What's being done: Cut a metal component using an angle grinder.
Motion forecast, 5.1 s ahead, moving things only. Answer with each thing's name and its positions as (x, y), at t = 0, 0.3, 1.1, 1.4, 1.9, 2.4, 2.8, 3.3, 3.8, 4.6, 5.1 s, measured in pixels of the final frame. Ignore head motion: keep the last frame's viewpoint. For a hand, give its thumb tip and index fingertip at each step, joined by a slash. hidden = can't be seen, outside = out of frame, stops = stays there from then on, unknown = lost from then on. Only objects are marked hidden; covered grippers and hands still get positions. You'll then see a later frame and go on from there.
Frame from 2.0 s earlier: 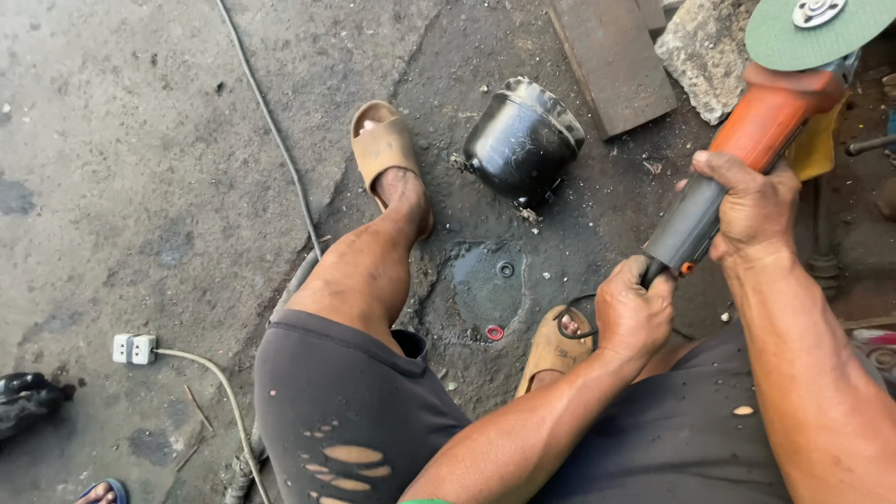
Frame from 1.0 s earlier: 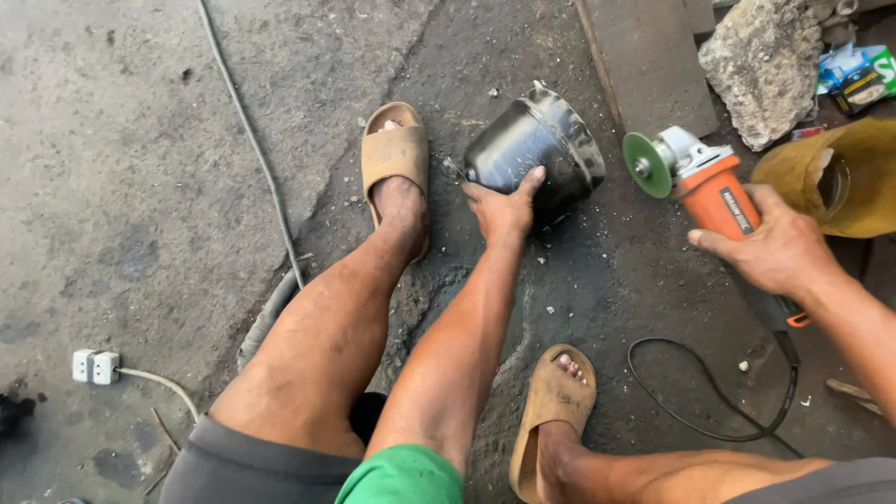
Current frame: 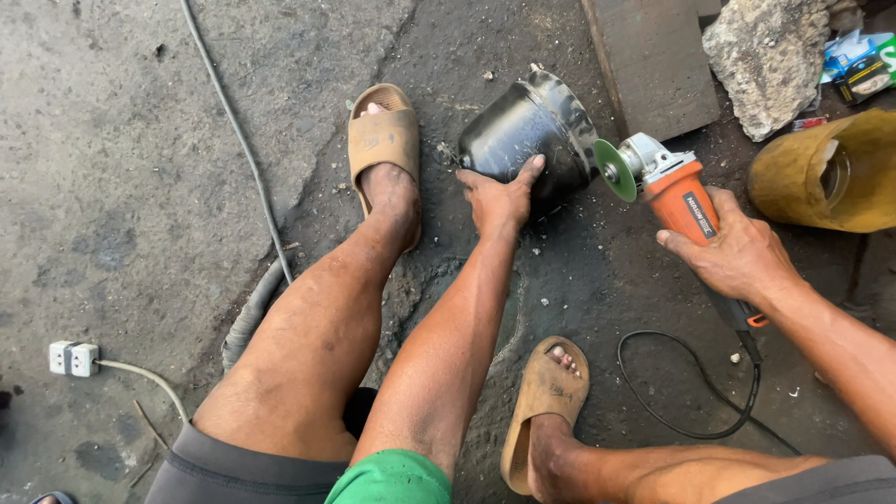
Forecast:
orange angle grinder: (686, 210) (687, 211) (682, 206) (679, 206) (678, 205) (678, 202) (679, 197) (677, 193) (676, 192) (675, 190) (672, 182)
right hand: (663, 237)/(697, 204) (666, 238)/(699, 209) (661, 233)/(692, 198) (660, 233)/(690, 198) (659, 232)/(690, 199) (658, 227)/(688, 199) (657, 223)/(687, 196) (654, 219)/(684, 186) (655, 219)/(686, 194) (655, 217)/(686, 184) (651, 210)/(687, 180)

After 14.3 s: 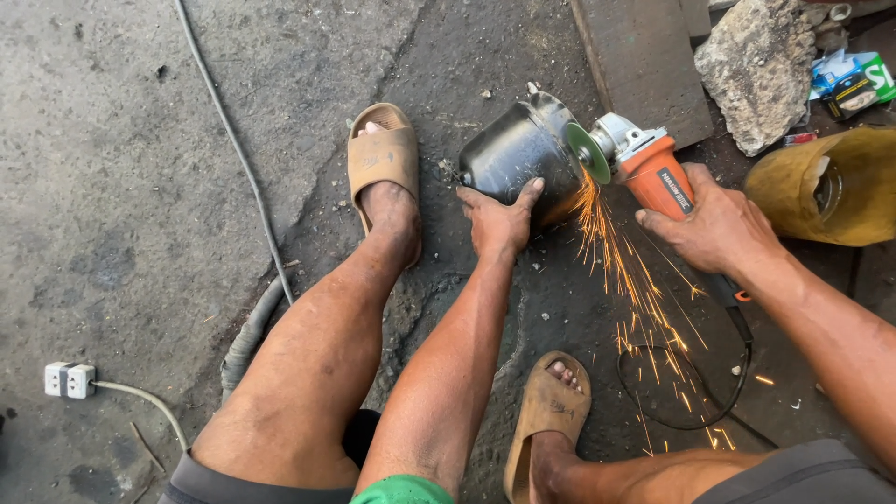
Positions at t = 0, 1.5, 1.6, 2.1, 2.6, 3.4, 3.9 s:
orange angle grinder: (661, 186) (665, 196) (668, 201) (667, 201) (673, 213) (712, 225) (741, 227)
left hand: (539, 178)/(453, 192) (538, 177)/(452, 192) (538, 178)/(453, 192) (538, 178)/(453, 192) (538, 179)/(452, 192) (626, 206)/(630, 198) (362, 230)/(345, 213)
right hand: (641, 216)/(678, 194) (644, 225)/(681, 203) (648, 229)/(684, 209) (647, 229)/(682, 205) (655, 241)/(690, 222) (689, 245)/(723, 219) (713, 253)/(752, 221)

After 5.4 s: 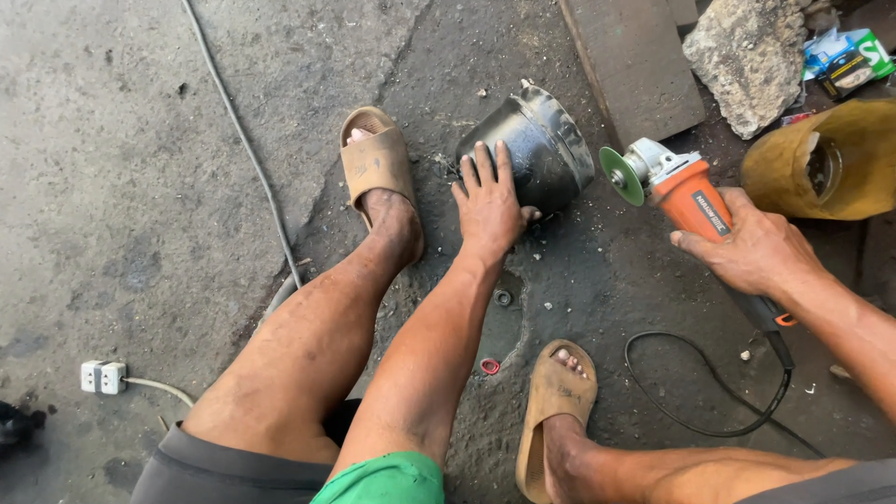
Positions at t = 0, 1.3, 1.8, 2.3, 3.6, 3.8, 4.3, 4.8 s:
orange angle grinder: (697, 209) (659, 178) (654, 168) (651, 164) (676, 184) (669, 184) (655, 169) (657, 174)
left hand: (539, 215)/(497, 143) (532, 202)/(488, 124) stops
right hand: (676, 236)/(710, 209) (638, 207)/(671, 186) (634, 197)/(668, 176) (630, 193)/(665, 174) (654, 210)/(692, 192) (649, 211)/(682, 187) (636, 197)/(669, 179) (637, 201)/(670, 181)

